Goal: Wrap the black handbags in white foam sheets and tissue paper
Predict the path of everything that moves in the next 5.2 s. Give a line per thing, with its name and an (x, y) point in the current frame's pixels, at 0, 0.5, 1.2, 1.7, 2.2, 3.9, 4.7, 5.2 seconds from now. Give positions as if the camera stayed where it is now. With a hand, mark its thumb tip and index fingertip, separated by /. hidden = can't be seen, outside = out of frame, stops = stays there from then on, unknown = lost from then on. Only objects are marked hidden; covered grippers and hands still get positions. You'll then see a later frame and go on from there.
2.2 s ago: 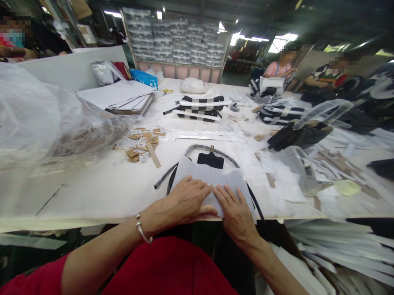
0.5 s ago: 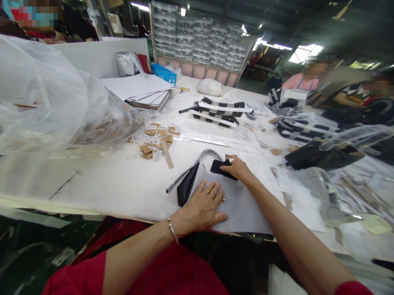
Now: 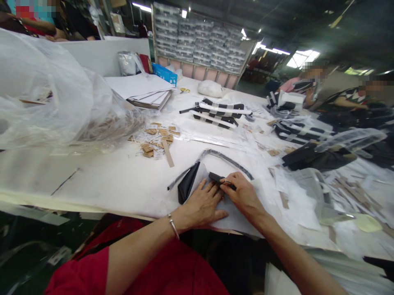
white tissue paper sheet: (229, 206) (227, 212) (227, 212) (227, 212) (226, 211) (208, 186) hidden hidden
left hand: (228, 214)/(225, 193) (225, 212)/(219, 202) (223, 213)/(223, 200) (223, 212)/(223, 204) (222, 213)/(221, 208) (223, 216)/(219, 210) unknown
right hand: (223, 185)/(220, 181) (227, 197)/(218, 193) (227, 196)/(218, 190) (227, 197)/(222, 191) (223, 198)/(220, 193) unknown

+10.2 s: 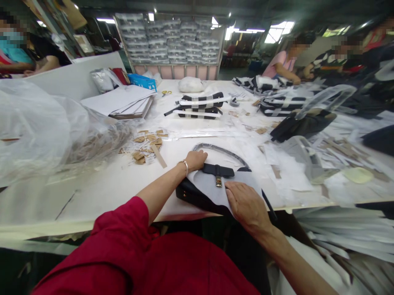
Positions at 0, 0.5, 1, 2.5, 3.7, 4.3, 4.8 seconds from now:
black handbag with gold clasp: (219, 185) (218, 182) (217, 176) stops
white tissue paper sheet: (217, 189) (216, 187) (215, 182) (216, 181) (216, 182) (218, 183) (217, 187)
left hand: (206, 163)/(206, 159) (196, 200)/(205, 178) (193, 186)/(204, 178) (210, 191)/(214, 180) (203, 185)/(209, 180) (207, 193)/(211, 190) (209, 201)/(216, 189)
right hand: (228, 190)/(224, 184) (228, 183)/(225, 179) (222, 197)/(222, 181) (223, 194)/(220, 183) (229, 189)/(218, 185) (229, 192)/(217, 186) (220, 205)/(215, 191)

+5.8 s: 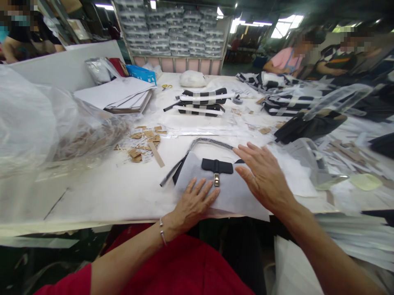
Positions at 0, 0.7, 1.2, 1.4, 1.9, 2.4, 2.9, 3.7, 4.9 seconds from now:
black handbag with gold clasp: (217, 179) (218, 179) (217, 179) (216, 180) (221, 171) (219, 178) (220, 176) (229, 174) (221, 172)
white tissue paper sheet: (221, 190) (219, 192) (220, 191) (217, 186) (226, 175) (222, 185) (219, 182) (226, 179) (206, 167)
white foam sheet: hidden hidden hidden hidden hidden hidden (304, 288) outside (316, 229)
left hand: (209, 204)/(218, 192) (212, 209)/(215, 181) (209, 199)/(216, 190) (212, 198)/(217, 189) (219, 183)/(222, 183) (214, 192)/(218, 189) (211, 188)/(219, 186) (218, 191)/(237, 181) (211, 183)/(213, 175)
right hand: (235, 171)/(233, 155) (231, 180)/(232, 166) (233, 186)/(230, 171) (221, 213)/(213, 197) (236, 186)/(229, 176) (246, 211)/(239, 201) outside outside (283, 226)/(285, 233)

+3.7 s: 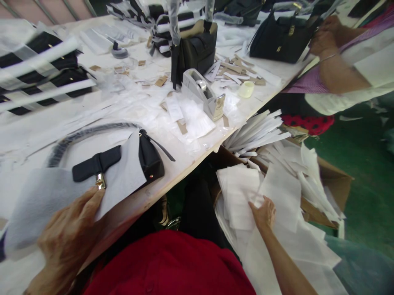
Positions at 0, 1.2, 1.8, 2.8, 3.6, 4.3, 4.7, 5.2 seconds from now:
black handbag with gold clasp: (98, 179) (79, 186) (11, 174) outside (103, 184) (98, 186) (94, 183) (97, 181)
white tissue paper sheet: (92, 191) (43, 200) outside outside (85, 195) (81, 194) (83, 191) (86, 188)
white foam sheet: (240, 197) (216, 163) (157, 163) (147, 174) (160, 187) stops
left hand: (102, 206)/(100, 187) (70, 213)/(69, 198) (8, 223)/outside outside (74, 219)/(70, 204) (84, 221)/(68, 203) (72, 216)/(74, 198) (73, 211)/(76, 197)
right hand: (252, 201)/(263, 196) (191, 182)/(196, 186) (132, 207)/(138, 209) (136, 178)/(136, 173) (152, 178)/(149, 167) (147, 180)/(147, 165) (142, 175)/(144, 171) (144, 182)/(136, 175)

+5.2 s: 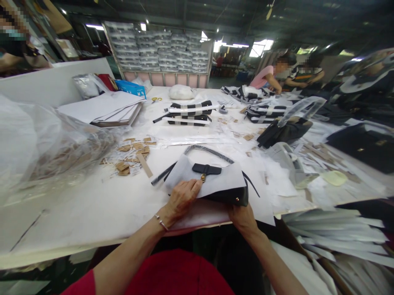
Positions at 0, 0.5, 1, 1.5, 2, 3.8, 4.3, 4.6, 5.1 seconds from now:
black handbag with gold clasp: (207, 180) (207, 182) (208, 182) (209, 182) (210, 178) hidden (212, 172) (210, 174) (208, 173)
white tissue paper sheet: (207, 182) (208, 183) (210, 187) (213, 189) (214, 184) hidden (214, 176) (213, 172) (212, 172)
left hand: (194, 190)/(201, 183) (195, 191)/(203, 187) (202, 196)/(208, 192) (201, 196)/(209, 189) (202, 190)/(211, 184) unknown
right hand: (229, 200)/(224, 191) (256, 190)/(255, 180) (234, 192)/(230, 181) (247, 194)/(245, 183) (251, 197)/(245, 189) unknown

